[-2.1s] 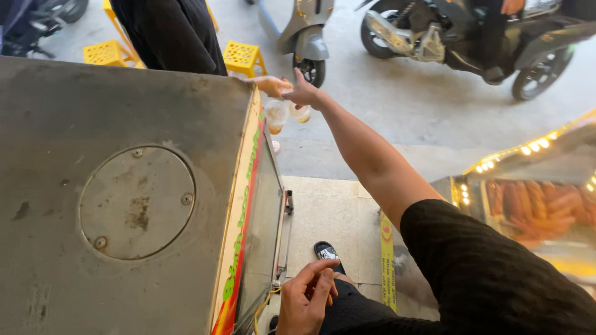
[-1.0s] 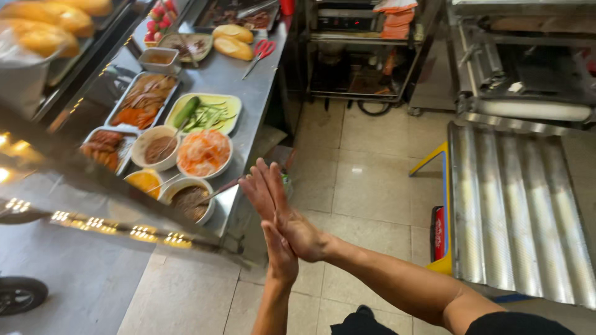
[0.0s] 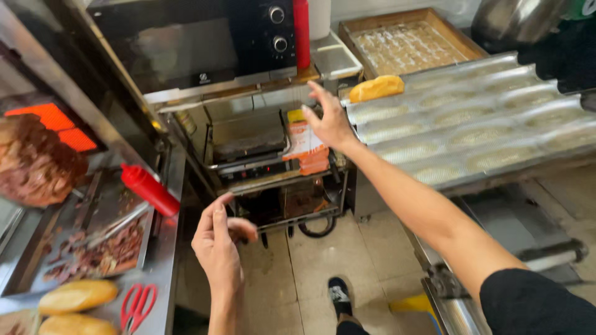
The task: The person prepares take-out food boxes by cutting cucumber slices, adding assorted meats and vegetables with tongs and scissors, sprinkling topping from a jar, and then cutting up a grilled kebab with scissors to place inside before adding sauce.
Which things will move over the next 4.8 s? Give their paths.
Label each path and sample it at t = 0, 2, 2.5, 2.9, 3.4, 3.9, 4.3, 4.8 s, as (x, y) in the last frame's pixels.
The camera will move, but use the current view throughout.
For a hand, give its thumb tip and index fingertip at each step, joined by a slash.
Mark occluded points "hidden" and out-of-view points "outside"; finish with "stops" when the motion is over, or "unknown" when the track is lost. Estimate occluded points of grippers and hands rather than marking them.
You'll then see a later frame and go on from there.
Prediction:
white foam clamshell box: hidden hidden (205, 229) outside outside outside outside outside
red-handled scissors: (135, 315) (135, 315) (135, 315) (135, 315) (135, 315) (135, 315) (135, 315) (140, 330)
left hand: (219, 204)/(230, 193) (264, 73)/(239, 60) (212, 267)/(177, 255) outside outside outside outside outside

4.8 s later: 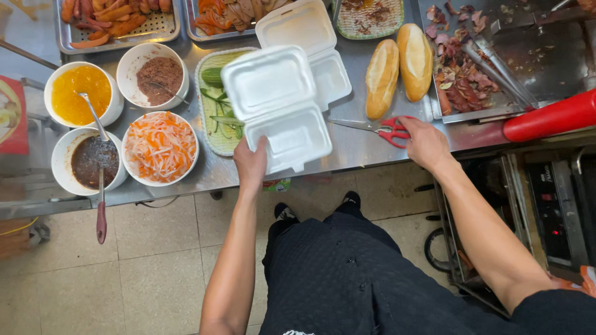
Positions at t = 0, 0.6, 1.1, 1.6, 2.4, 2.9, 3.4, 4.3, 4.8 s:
white foam clamshell box: (277, 110) (221, 90) (247, 23) (274, 20) stops
red-handled scissors: (380, 129) (332, 96) (345, 143) (369, 127) (297, 132) (301, 134) (299, 129) (357, 128) (347, 134)
thin cucumber strip: hidden hidden hidden hidden hidden (258, 91) (256, 104) (321, 89) (323, 96)
left hand: (262, 138)/(260, 134) (209, 127)/(203, 121) (229, 50)/(221, 42) (263, 90)/(259, 90) (239, 100)/(234, 99) (247, 106)/(243, 104) (256, 116)/(253, 116) (310, 92)/(308, 91) (318, 98)/(318, 98)
right hand: (411, 137)/(399, 118) (344, 117)/(352, 95) (352, 156)/(359, 138) (363, 143)/(378, 125) (307, 125)/(299, 143) (304, 129)/(296, 146) (301, 122)/(292, 144) (362, 122)/(351, 137) (355, 128)/(345, 142)

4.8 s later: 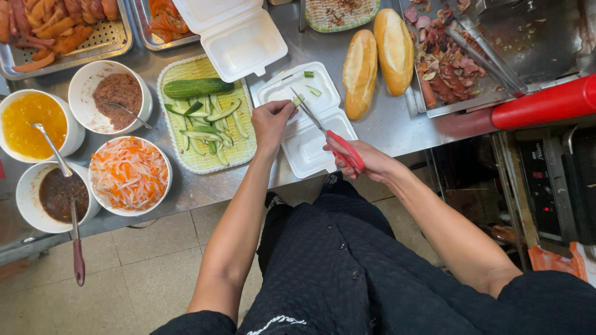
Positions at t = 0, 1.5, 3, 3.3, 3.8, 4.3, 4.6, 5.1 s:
white foam clamshell box: (304, 121) (304, 121) (304, 121) (304, 121) (297, 113) (238, 170) (168, 249) (157, 252)
red-handled scissors: (328, 135) (311, 122) (409, 99) (422, 116) (377, 115) stops
metal tongs: (487, 56) (487, 56) (487, 56) (487, 56) (456, 20) (273, 94) (121, 180) (127, 180)
left hand: (291, 104)/(291, 102) (234, 126)/(228, 126) outside (286, 72)/(280, 86) (266, 117)/(261, 126) (191, 175)/(189, 160) (117, 265)/(119, 248) (109, 267)/(112, 252)
right hand: (331, 140)/(323, 151) (311, 132)/(307, 136) (398, 121)/(410, 99) (416, 136)/(434, 118) (460, 61)/(489, 38) (296, 123)/(301, 97) (146, 189)/(128, 168) (146, 190)/(137, 174)

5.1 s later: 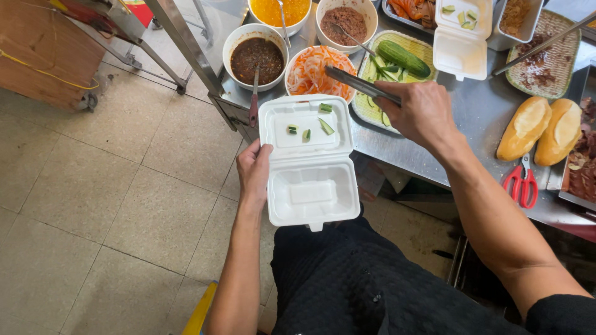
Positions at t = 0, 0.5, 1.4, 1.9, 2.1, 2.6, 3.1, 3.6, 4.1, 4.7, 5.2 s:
white foam clamshell box: (309, 160) (327, 134) (453, 150) (461, 145) stops
white foam clamshell box: (462, 33) (462, 33) (462, 33) (449, 27) (461, 30) (408, 135) (322, 151) (312, 149) (356, 125) (465, 106) (465, 90)
metal tongs: (365, 87) (398, 90) (536, 67) (530, 42) (522, 36) (386, 71) (402, 66) (376, 77) (415, 106) (542, 103) (489, 14)
left hand: (270, 145)/(276, 136) (289, 123)/(293, 107) (435, 124)/(435, 110) (428, 16)/(417, 23) (439, 20)/(434, 27) (378, 120)/(369, 133) (288, 144)/(290, 139) (277, 143)/(281, 139) (318, 115)/(322, 110) (429, 93)/(425, 97) (432, 75)/(426, 78)
right hand: (379, 102)/(377, 87) (424, 113)/(424, 91) (550, 82)/(544, 84) (544, 66)/(538, 62) (544, 60)/(541, 49) (400, 81)/(399, 66) (427, 86)/(430, 69) (388, 90)/(392, 73) (435, 125)/(439, 104) (554, 127)/(559, 120) (493, 27)/(499, 22)

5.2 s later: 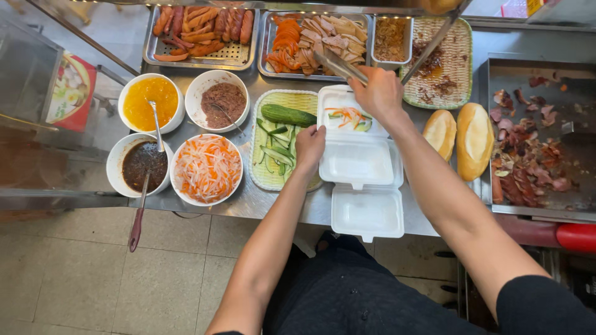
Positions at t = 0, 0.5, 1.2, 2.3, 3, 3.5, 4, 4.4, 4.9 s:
white foam clamshell box: (356, 136) (338, 139) (328, 129) (360, 135) (357, 126) (351, 123) stops
metal tongs: (343, 68) (346, 68) (375, 95) (411, 125) (442, 129) (250, 56) (206, 42) (233, 47) (274, 51)
red sausage strips: hidden hidden hidden hidden hidden hidden (182, 46) (200, 48) (227, 43)
slice of pork roll: hidden (328, 50) (371, 107) stops
left hand: (324, 127)/(323, 127) (308, 134)/(312, 133) (299, 127)/(304, 126) (329, 130)/(328, 129) (329, 112)/(328, 114) (262, 113)/(260, 108) (195, 118)/(200, 114) (210, 119)/(213, 113) (223, 98)/(227, 97)
right hand: (350, 79)/(358, 70) (354, 77)/(355, 76) (384, 107)/(392, 94) (422, 138)/(425, 124) (457, 150)/(466, 134) (263, 69)/(265, 55) (217, 52)/(215, 42) (244, 46)/(238, 37) (288, 60)/(286, 44)

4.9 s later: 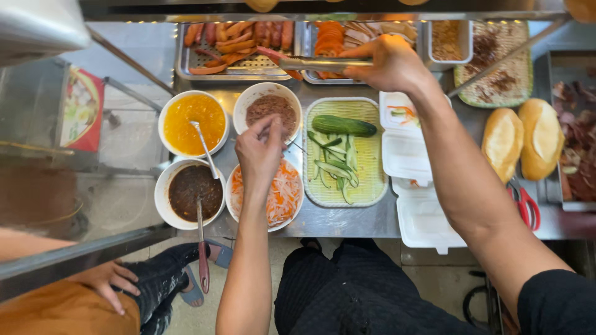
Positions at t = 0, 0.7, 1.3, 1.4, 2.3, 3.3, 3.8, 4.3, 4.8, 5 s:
red-handled scissors: (523, 202) (523, 202) (523, 202) (523, 202) (525, 205) (446, 147) (451, 153) (443, 153) (579, 238) (561, 220)
metal tongs: (324, 63) (461, 185) (492, 176) (534, 163) (589, 172) stops
red sausage strips: (279, 61) (476, 171) (467, 150) (431, 122) (405, 122) (420, 110) (424, 117) (423, 119) hidden hidden
left hand: (278, 122)/(278, 118) (457, 143)/(459, 148) (460, 141)/(461, 136) (424, 122)/(423, 118) (394, 120)/(390, 115) (407, 106)/(405, 103) (409, 108)/(407, 108) (414, 110)/(413, 110) (416, 99)/(408, 97) (421, 110)/(412, 111)
right hand: (346, 74)/(341, 57) (531, 238)/(532, 216) (568, 224)/(562, 201) (593, 211)/outside (519, 230)/(532, 204) (463, 142)/(431, 161) (468, 149)/(438, 166) (460, 152)/(429, 168) (558, 243)/(581, 233) (546, 230)/(568, 220)

